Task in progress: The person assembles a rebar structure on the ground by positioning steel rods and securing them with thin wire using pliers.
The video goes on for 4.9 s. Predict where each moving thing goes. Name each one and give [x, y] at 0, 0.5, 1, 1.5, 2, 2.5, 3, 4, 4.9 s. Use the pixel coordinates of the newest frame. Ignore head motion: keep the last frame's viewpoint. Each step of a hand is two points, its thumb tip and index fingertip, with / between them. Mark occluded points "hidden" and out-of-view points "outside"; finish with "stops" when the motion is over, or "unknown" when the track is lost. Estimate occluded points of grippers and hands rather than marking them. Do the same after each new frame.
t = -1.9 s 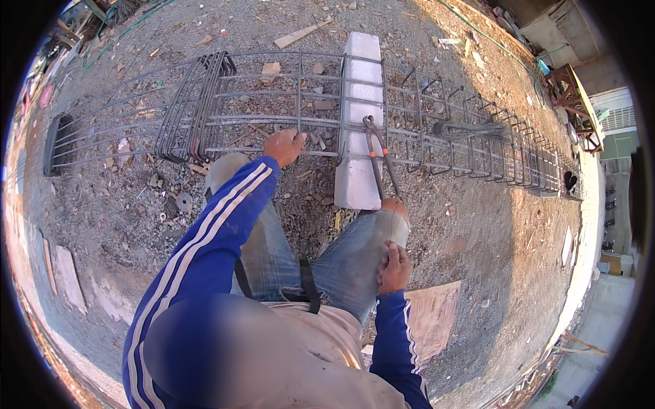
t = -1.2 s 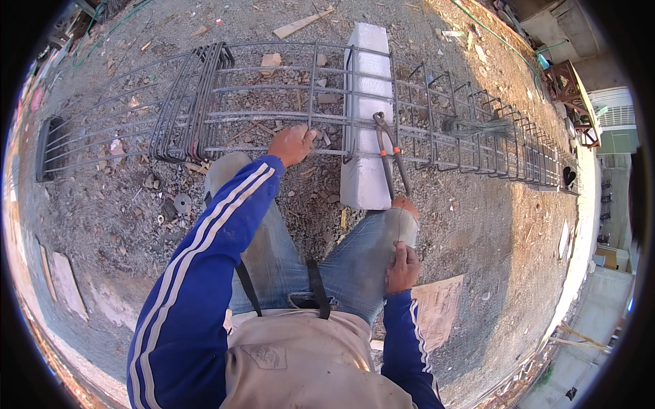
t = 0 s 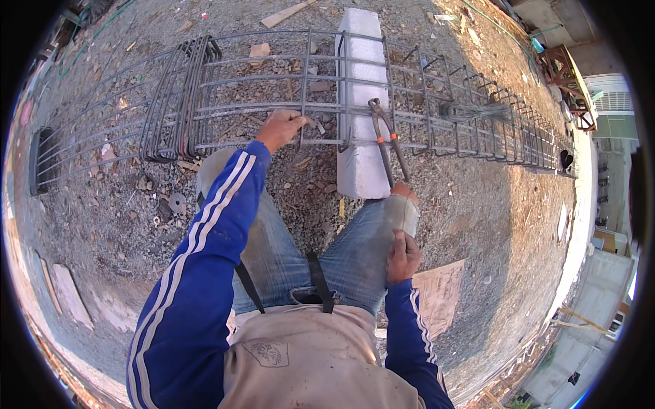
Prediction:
thin piece of tie wire: [404, 219] [407, 219] [356, 116] [309, 140] [309, 150] [300, 146] [298, 140] [311, 154] [300, 158]
left hand: [305, 120]/[302, 126] [303, 118]/[301, 124] [312, 159]/[306, 157] [308, 161]/[302, 162] [305, 161]/[301, 162] [300, 141]/[298, 151] [295, 134]/[288, 134] [304, 151]/[299, 148] [309, 134]/[295, 144]
right hand: [401, 233]/[392, 233] [402, 233]/[395, 228] [370, 141]/[360, 129] [321, 136]/[316, 129] [315, 141]/[316, 136] [304, 146]/[310, 142] [302, 146]/[307, 144] [310, 161]/[314, 156] [304, 168]/[308, 168]

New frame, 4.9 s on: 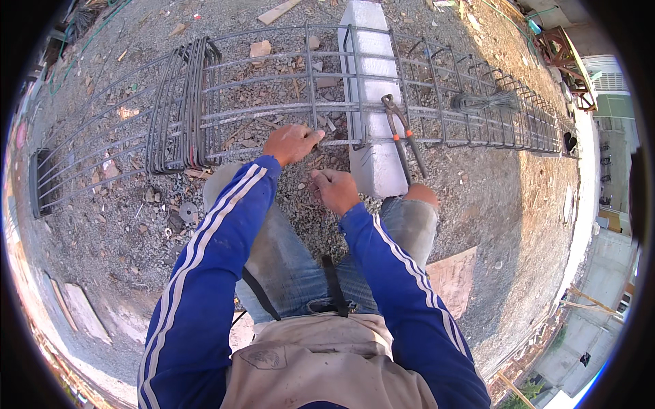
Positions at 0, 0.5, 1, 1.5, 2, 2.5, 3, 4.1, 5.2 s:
steel pliers with orange bands: [402, 134] [406, 145] [332, 197] [327, 198] [321, 206] [335, 165] [307, 158] [341, 194] [323, 198]
thin piece of tie wire: [315, 158] [311, 148] [321, 149] [321, 154] [319, 150] [308, 146] [298, 143] [327, 150] hidden
left hand: [324, 134]/[309, 144] [305, 149]/[309, 157] [336, 152]/[332, 158] [346, 165]/[340, 168] [338, 159]/[334, 171] [343, 137]/[351, 145] [306, 150]/[310, 148] [326, 160]/[338, 163] [336, 159]/[347, 164]
right hand: [321, 169]/[324, 167] [395, 170]/[394, 168] [336, 216]/[327, 200] [342, 218]/[336, 207] [322, 225]/[320, 229] [370, 190]/[361, 156] [366, 176]/[357, 148] [335, 212]/[333, 212] [312, 223]/[317, 231]

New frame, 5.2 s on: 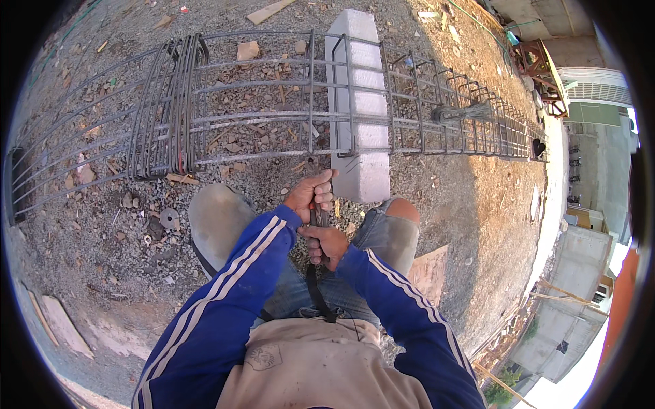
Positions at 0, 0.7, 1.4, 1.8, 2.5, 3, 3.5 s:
steel pliers with orange bands: [319, 208] [375, 190] [457, 137] [387, 145] stops
thin piece of tie wire: hidden [342, 167] [410, 176] [468, 156] [446, 126] [448, 130] [417, 99]
bundle of tie wires: [464, 112] [464, 112] [464, 112] [464, 112] [456, 111] [451, 93] [451, 93]
left hand: [328, 170]/[337, 175] [338, 150]/[343, 155] [400, 148]/[403, 138] [471, 93]/[460, 92] [442, 77]/[441, 86] [454, 86]/[438, 85] [413, 111]/[407, 105]
right hand: [304, 230]/[309, 238] [375, 203]/[368, 206] [460, 157]/[465, 139] [417, 147]/[425, 128] [460, 117]/[458, 101] [449, 119]/[434, 116] [437, 105]/[428, 99]

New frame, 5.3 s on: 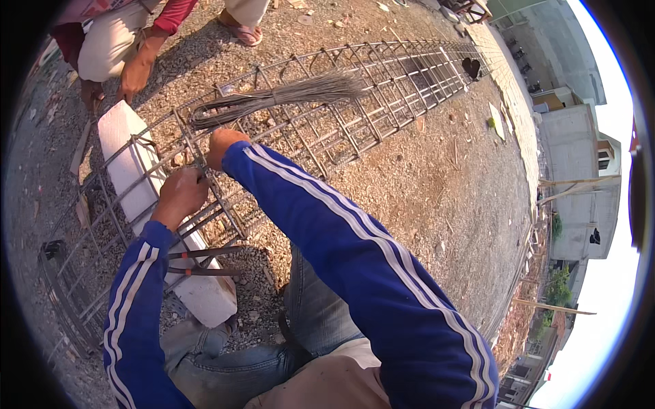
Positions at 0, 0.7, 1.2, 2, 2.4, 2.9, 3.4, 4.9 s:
thin piece of tie wire: [204, 169] [209, 170] [216, 165] [220, 170] [215, 174] [219, 168] [216, 173] [241, 189]
left hand: [203, 182]/[197, 185] [195, 171]/[195, 171] [210, 163]/[211, 176] [215, 172]/[216, 183] [219, 178]/[214, 184] [219, 175]/[216, 177] [217, 175]/[215, 177] [250, 187]/[257, 178]
right hand: [212, 158]/[220, 153] [215, 170]/[220, 167] [213, 171]/[222, 168] [231, 168]/[237, 164] [220, 186]/[224, 181] [227, 175]/[224, 164] [219, 181]/[225, 174] [259, 197]/[241, 146]

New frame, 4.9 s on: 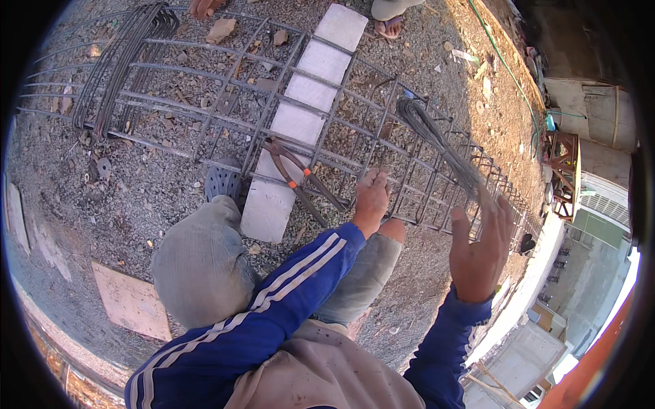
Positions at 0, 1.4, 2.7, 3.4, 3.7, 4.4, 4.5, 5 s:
steel pliers with orange bands: [300, 179] [422, 156] [411, 139] [413, 159] [418, 160] [421, 168] stops
thin piece of tie wire: [375, 167] [383, 159] [383, 156] [453, 232] [452, 227] hidden hidden hidden
left hand: [384, 173]/[391, 173] [392, 167]/[395, 170] [397, 159]/[404, 159] [403, 143]/[413, 155] [411, 143]/[413, 151] [415, 156]/[417, 163] [419, 160]/[421, 167] [414, 144]/[417, 154]
right hand: [459, 213]/[483, 186] [443, 172]/[431, 146] [428, 150]/[425, 132] [415, 173]/[418, 176] [437, 183]/[440, 155] [441, 183]/[442, 169] [442, 185]/[443, 173] [455, 175]/[447, 179]

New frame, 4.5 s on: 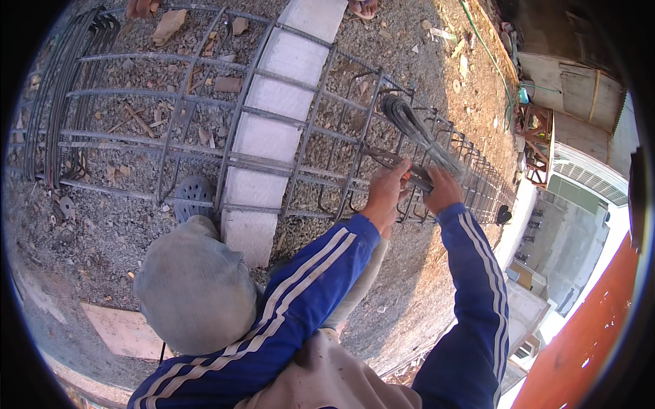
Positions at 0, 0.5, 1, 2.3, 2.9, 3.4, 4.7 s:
steel pliers with orange bands: [408, 172] [408, 182] [399, 176] [411, 165] [410, 170] [407, 169] [382, 190]
left hand: [405, 163]/[405, 168] [401, 148]/[404, 159] [397, 144]/[400, 162] [401, 142]/[407, 150] [410, 152]/[410, 153] [396, 144]/[405, 149] [376, 191]/[358, 184]
right hand: [427, 185]/[428, 172] [446, 185]/[435, 183] [416, 204]/[421, 192] [436, 189]/[440, 167] [422, 189]/[433, 183] [418, 199]/[433, 187] [336, 227]/[337, 213]

